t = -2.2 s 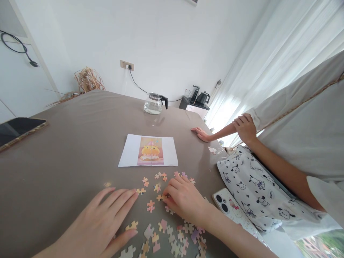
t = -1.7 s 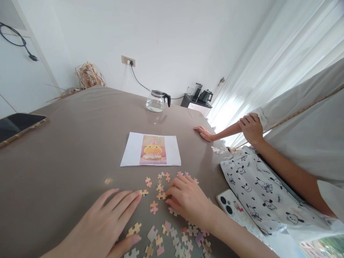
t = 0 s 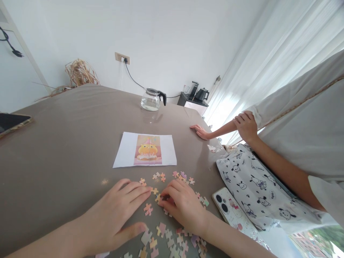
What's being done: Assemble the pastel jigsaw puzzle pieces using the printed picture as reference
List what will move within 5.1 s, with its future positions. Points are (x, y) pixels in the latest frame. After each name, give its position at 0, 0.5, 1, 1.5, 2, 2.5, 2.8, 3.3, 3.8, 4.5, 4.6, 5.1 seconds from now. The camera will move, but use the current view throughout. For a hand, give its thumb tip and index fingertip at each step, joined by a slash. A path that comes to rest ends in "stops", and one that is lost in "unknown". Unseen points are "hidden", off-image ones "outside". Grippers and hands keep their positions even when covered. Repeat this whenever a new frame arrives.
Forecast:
left hand: (149, 228)/(154, 195) (149, 235)/(153, 196) (148, 236)/(154, 195) (149, 243)/(154, 200) (148, 244)/(153, 199) (147, 250)/(153, 198) (146, 249)/(153, 198) (145, 250)/(154, 198) (144, 251)/(153, 198) (135, 195)/(142, 178) (133, 189)/(138, 178) (125, 181)/(131, 181)
right hand: (160, 201)/(163, 199) (158, 201)/(160, 198) (156, 199)/(160, 196) (153, 201)/(160, 197) (156, 198)/(156, 198) (155, 200)/(154, 198) (155, 200)/(155, 198) stops

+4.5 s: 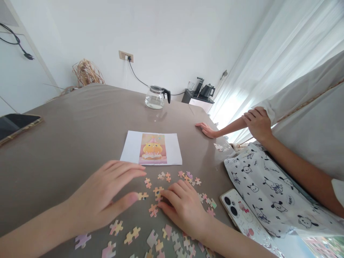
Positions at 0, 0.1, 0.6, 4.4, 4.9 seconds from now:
elongated yellow puzzle piece: (143, 196) (143, 196) (143, 196) (150, 193) (149, 193)
left hand: (140, 197)/(147, 179) (138, 190)/(143, 179) (130, 181)/(136, 181) outside/(150, 197) (141, 247)/(152, 195)
right hand: (160, 200)/(161, 196) (160, 200)/(161, 196) (161, 200)/(162, 197) (174, 246)/(171, 244) (159, 199)/(164, 199)

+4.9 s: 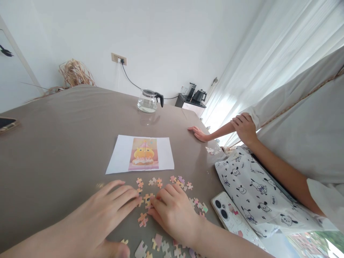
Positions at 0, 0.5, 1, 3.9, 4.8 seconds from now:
left hand: outside/(142, 202) outside/(147, 200) outside/(147, 201) (125, 233)/(143, 203) (132, 234)/(144, 208)
right hand: (150, 206)/(155, 205) (151, 206)/(155, 207) (154, 214)/(153, 212) (146, 211)/(146, 210) (146, 209)/(146, 209)

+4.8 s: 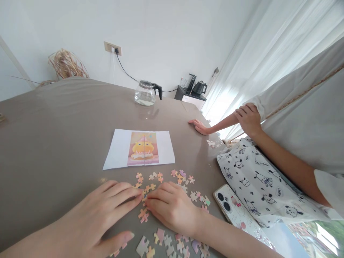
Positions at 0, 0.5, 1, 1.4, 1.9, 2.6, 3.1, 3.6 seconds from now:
yellow puzzle piece with dark spot: (145, 199) (148, 198) (151, 196) (151, 197) (149, 199) (152, 194) stops
left hand: (134, 230)/(144, 203) (132, 230)/(144, 202) (140, 226)/(150, 192) (137, 232)/(150, 193) (139, 231)/(150, 193) (136, 236)/(152, 194) (143, 239)/(152, 197) (143, 240)/(152, 196)
right hand: (147, 205)/(147, 204) (152, 203)/(151, 203) (156, 199)/(154, 201) (154, 200)/(153, 202) (153, 201)/(154, 203) (157, 207)/(155, 204) (155, 202)/(155, 204) (154, 199)/(153, 200)

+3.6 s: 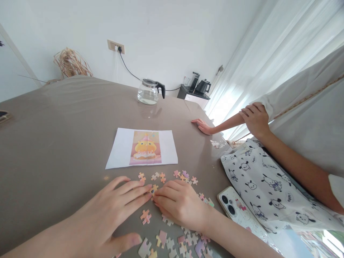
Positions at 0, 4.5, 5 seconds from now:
yellow-orange puzzle piece: (154, 188) (156, 196) (156, 196)
yellow puzzle piece with dark spot: (153, 196) (155, 204) (155, 204)

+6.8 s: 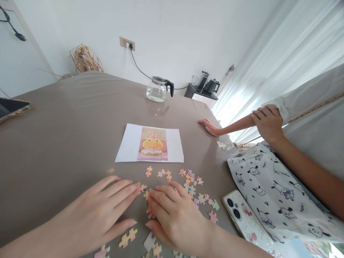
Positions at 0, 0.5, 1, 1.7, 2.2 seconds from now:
peach and yellow puzzle piece: (142, 188) (142, 190) (145, 190) (137, 190) (136, 190)
left hand: (137, 215)/(142, 193) (132, 217)/(141, 194) (133, 216)/(145, 191) (133, 189)/(137, 188) (147, 246)/(151, 217)
right hand: (146, 222)/(146, 200) (145, 226)/(145, 203) (143, 230)/(144, 206) (159, 204)/(154, 196) (161, 199)/(160, 191)

